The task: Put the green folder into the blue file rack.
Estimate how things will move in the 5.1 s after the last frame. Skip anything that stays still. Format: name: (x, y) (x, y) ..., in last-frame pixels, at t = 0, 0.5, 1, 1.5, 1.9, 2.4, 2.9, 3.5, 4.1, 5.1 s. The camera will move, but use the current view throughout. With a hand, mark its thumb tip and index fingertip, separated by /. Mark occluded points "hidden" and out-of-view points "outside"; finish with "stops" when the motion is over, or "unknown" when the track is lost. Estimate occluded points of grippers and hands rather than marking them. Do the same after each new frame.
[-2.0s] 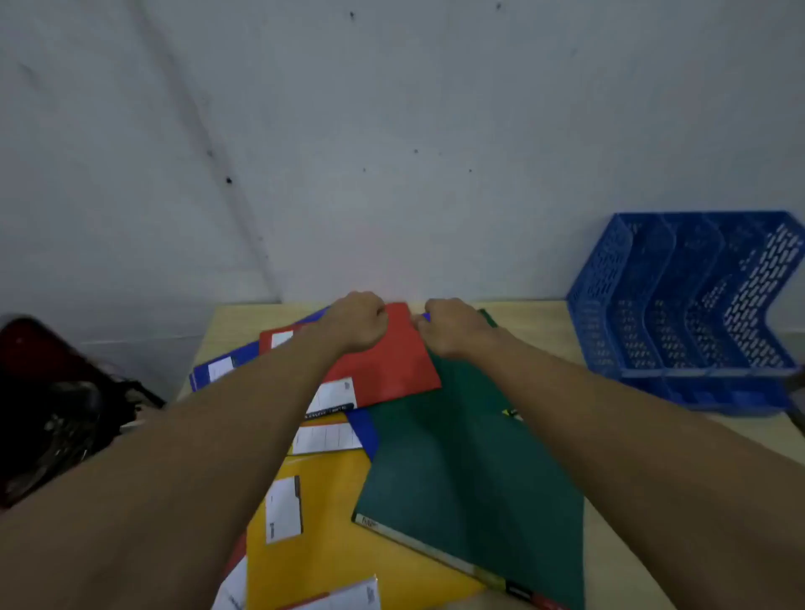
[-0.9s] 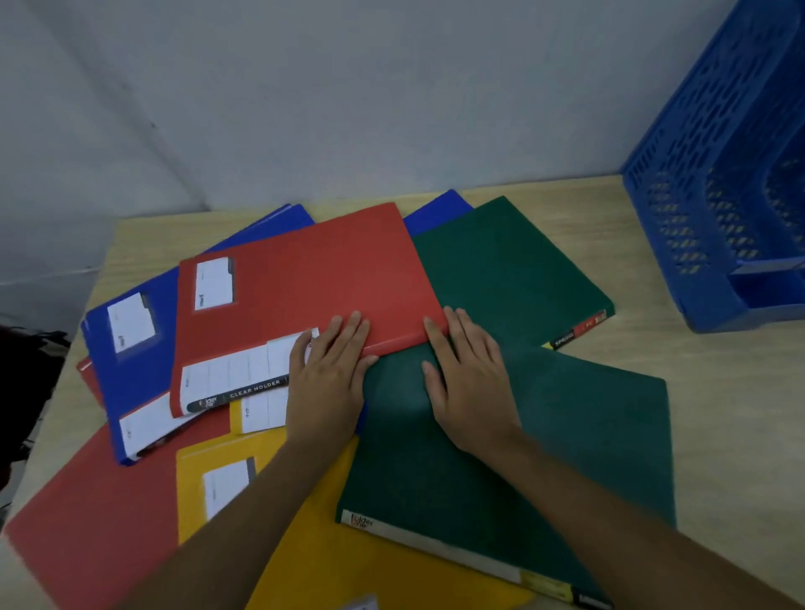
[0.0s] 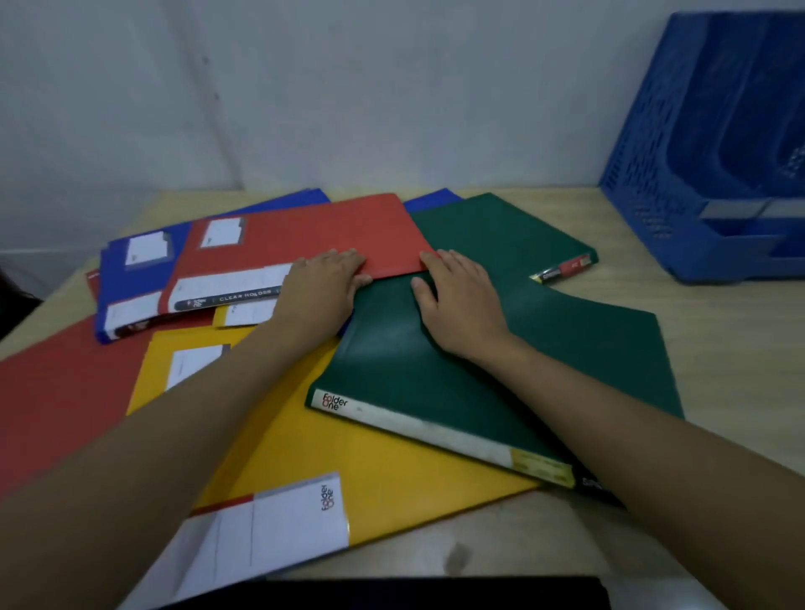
red clear holder folder: (296, 248) (197, 263) (138, 273) (59, 244) stops
green folder: (497, 377) (497, 377) (497, 377) (491, 382) (509, 331) (416, 232) (435, 244) (466, 169) (470, 64) outside
green folder: (503, 239) (503, 239) (503, 239) (503, 239) (503, 239) (503, 239) (455, 296) (458, 192) (460, 107) outside
left hand: (366, 276)/(358, 262) (306, 253)/(282, 272) (296, 241)/(278, 247) (418, 300)/(378, 282) (398, 249)/(399, 253) (343, 228)/(337, 231) (369, 262)/(329, 278) (383, 111)/(322, 80) outside (505, 114)/(472, 135)
right hand: (418, 279)/(428, 255) (422, 278)/(439, 275) (421, 277)/(438, 274) (425, 267)/(452, 251) (451, 190)/(476, 156) (439, 248)/(430, 231) (495, 295)/(459, 254) (477, 197)/(468, 178) (432, 108)/(453, 98) (572, 43)/(574, 70)

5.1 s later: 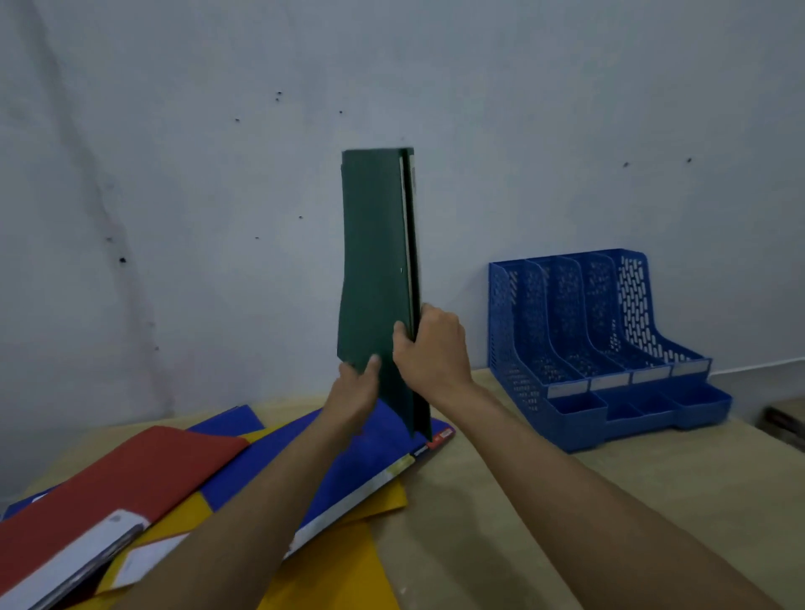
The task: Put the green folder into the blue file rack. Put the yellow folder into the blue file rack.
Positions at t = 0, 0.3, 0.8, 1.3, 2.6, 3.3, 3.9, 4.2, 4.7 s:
green folder: (377, 277) (439, 236) (565, 149) (662, 181) (651, 252) (648, 268) (637, 271) stops
green folder: (414, 277) (490, 237) (629, 152) (715, 184) (713, 252) (698, 268) (706, 238) (706, 238) hidden
blue spring folder: (327, 472) (327, 472) (327, 472) (327, 472) (327, 472) (327, 472) (327, 472) (327, 472) (331, 456)
left hand: (375, 355)/(360, 364) (445, 341)/(457, 339) (562, 278)/(581, 269) (656, 288)/(672, 294) (701, 357)/(640, 313) (690, 356)/(634, 311) (607, 328)/(595, 323) (490, 361)/(485, 367) (309, 487)/(297, 473)
right hand: (401, 320)/(407, 332) (466, 274)/(468, 275) (598, 196)/(598, 197) (688, 219)/(702, 225) (672, 295)/(680, 299) (674, 289)/(734, 248) (664, 287)/(707, 252) (531, 328)/(543, 290) (352, 512)/(329, 459)

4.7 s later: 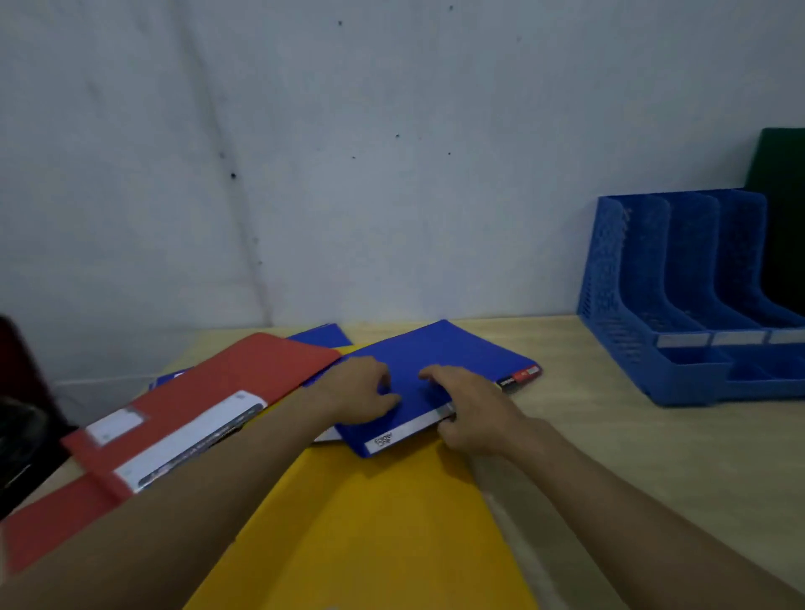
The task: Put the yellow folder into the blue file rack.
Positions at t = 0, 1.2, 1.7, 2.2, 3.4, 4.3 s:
yellow folder: (365, 535) (365, 535) (365, 535) (358, 549) (358, 458) (364, 372)
yellow folder: (329, 401) (329, 401) (329, 401) (329, 401) (305, 429) (360, 359)
blue spring folder: (421, 371) (449, 351) stops
left hand: (400, 395)/(388, 383) (374, 432)/(353, 392) (370, 430)/(353, 396) (367, 471)/(357, 409) (396, 529)/(374, 468) (378, 343)/(301, 307)
right hand: (440, 423)/(419, 374) (406, 374)/(407, 372) (368, 426)/(361, 403) (360, 508)/(366, 416) (382, 478)/(375, 457) (401, 367)/(415, 359)

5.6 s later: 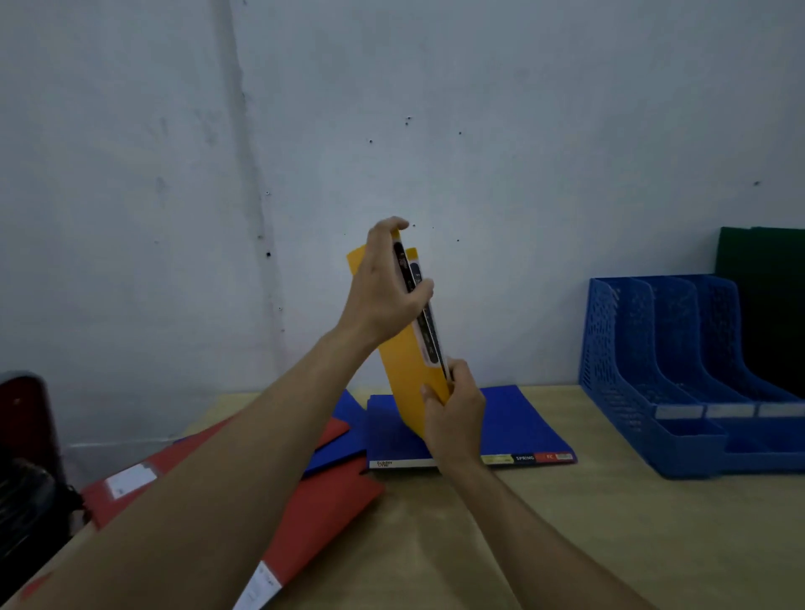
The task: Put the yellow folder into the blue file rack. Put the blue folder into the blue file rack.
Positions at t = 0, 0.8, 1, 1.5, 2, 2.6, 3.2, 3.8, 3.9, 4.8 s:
yellow folder: (402, 346) (444, 379) (447, 381) (489, 312) (625, 229) (767, 229) (763, 260) (748, 296) (748, 296) (715, 327)
yellow folder: (428, 333) (457, 367) (467, 370) (524, 308) (682, 225) outside outside (792, 300) (797, 300) (800, 303)
left hand: (430, 280)/(408, 228) (470, 293)/(465, 264) (486, 300)/(480, 270) (469, 358)/(452, 355) (608, 304)/(613, 324) (752, 315)/(745, 329) outside/(739, 322) (793, 399)/(741, 327) (786, 403)/(735, 326) (507, 444)/(492, 421)
right hand: (423, 382)/(430, 369) (442, 384)/(443, 386) (443, 400)/(449, 401) (504, 346)/(518, 361) (636, 279)/(652, 302) (781, 274)/(803, 292) (770, 296)/(781, 318) (738, 346)/(745, 360) (737, 350)/(747, 364) (545, 413)/(549, 380)

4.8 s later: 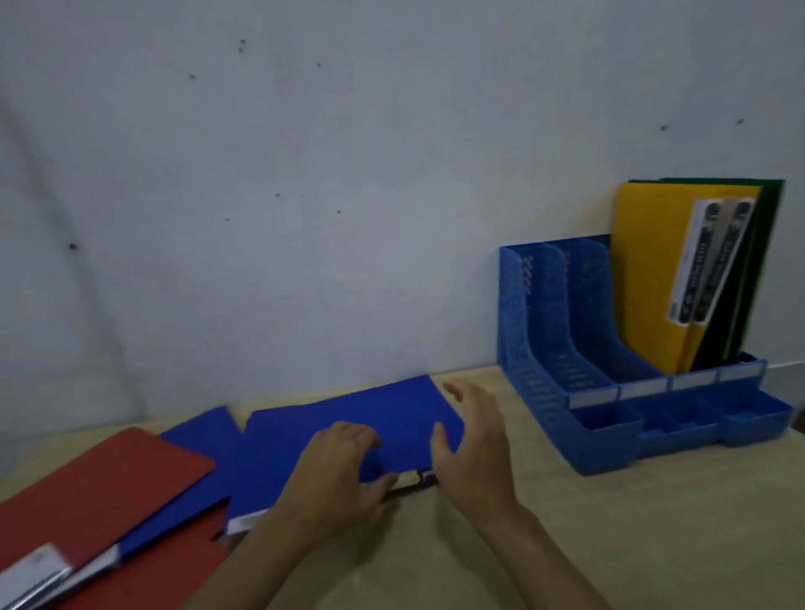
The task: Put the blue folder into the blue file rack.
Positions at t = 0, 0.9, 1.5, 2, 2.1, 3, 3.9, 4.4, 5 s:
red clear holder folder: (82, 503) (82, 503) (82, 503) (82, 503) (82, 503) (160, 499) (153, 505) (122, 518) (82, 495)
blue spring folder: (346, 440) (359, 449) (343, 463) (290, 513) (248, 527) (248, 527) (248, 527) (270, 494) (245, 497)
blue clear holder folder: (195, 465) (195, 465) (193, 456) (289, 459) (304, 450) (345, 447) (400, 428) (397, 421) (405, 395)
left hand: (398, 472)/(385, 439) (265, 507)/(259, 454) (200, 476)/(206, 483) (314, 490)/(313, 509) (318, 498)/(312, 515) (290, 512)/(288, 490) (287, 509)/(270, 464) (272, 499)/(255, 499) (255, 475)/(227, 428)
right hand: (442, 428)/(444, 386) (381, 476)/(371, 447) (407, 483)/(390, 445) (365, 491)/(369, 463) (366, 499)/(363, 441) (417, 471)/(397, 426) (402, 491)/(392, 463) (372, 481)/(365, 454) (398, 430)/(391, 410)

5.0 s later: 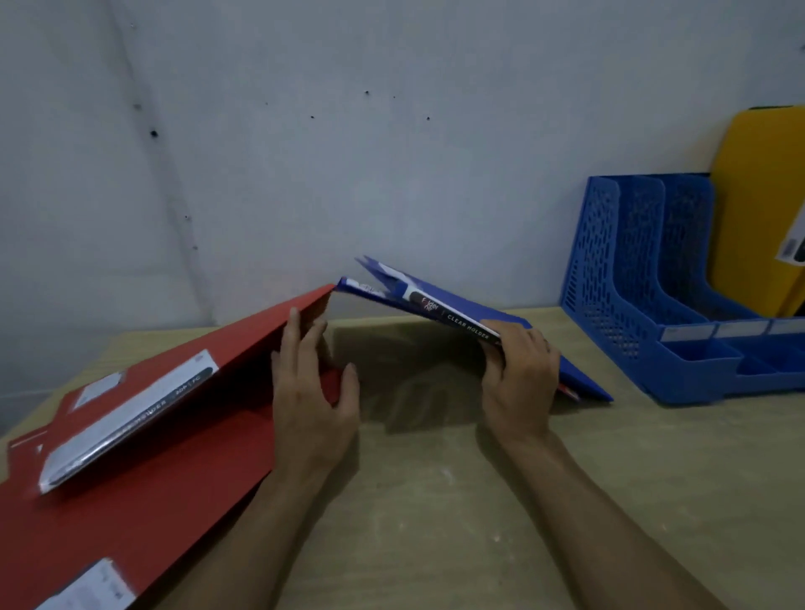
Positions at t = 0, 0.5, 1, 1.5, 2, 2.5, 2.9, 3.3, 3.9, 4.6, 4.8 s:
red clear holder folder: (176, 377) (182, 396) (182, 396) (182, 396) (182, 396) (182, 396) (182, 396) (182, 396) (182, 396) hidden hidden
blue spring folder: (459, 330) (391, 316) (366, 269) (403, 177) (370, 204) (386, 233) (415, 235) (526, 148) outside outside outside
blue clear holder folder: (478, 321) (434, 337) (417, 279) (422, 249) (407, 259) (406, 271) (438, 251) (537, 193) outside outside outside
left hand: (354, 368)/(328, 320) (420, 344)/(377, 294) (394, 266)/(378, 251) (430, 263)/(388, 181) (408, 273)/(381, 210) (375, 261)/(387, 233) (400, 320)/(405, 305) (444, 293)/(428, 285) (692, 177)/(695, 173) (751, 250)/(713, 244) (776, 299)/(695, 240)
right hand: (490, 343)/(487, 321) (428, 356)/(434, 335) (446, 387)/(468, 317) (386, 346)/(421, 285) (377, 354)/(405, 281) (350, 341)/(392, 283) (410, 322)/(407, 318) (466, 278)/(469, 285) (751, 139)/(760, 134) (765, 214)/(774, 213) (744, 228)/(743, 220)

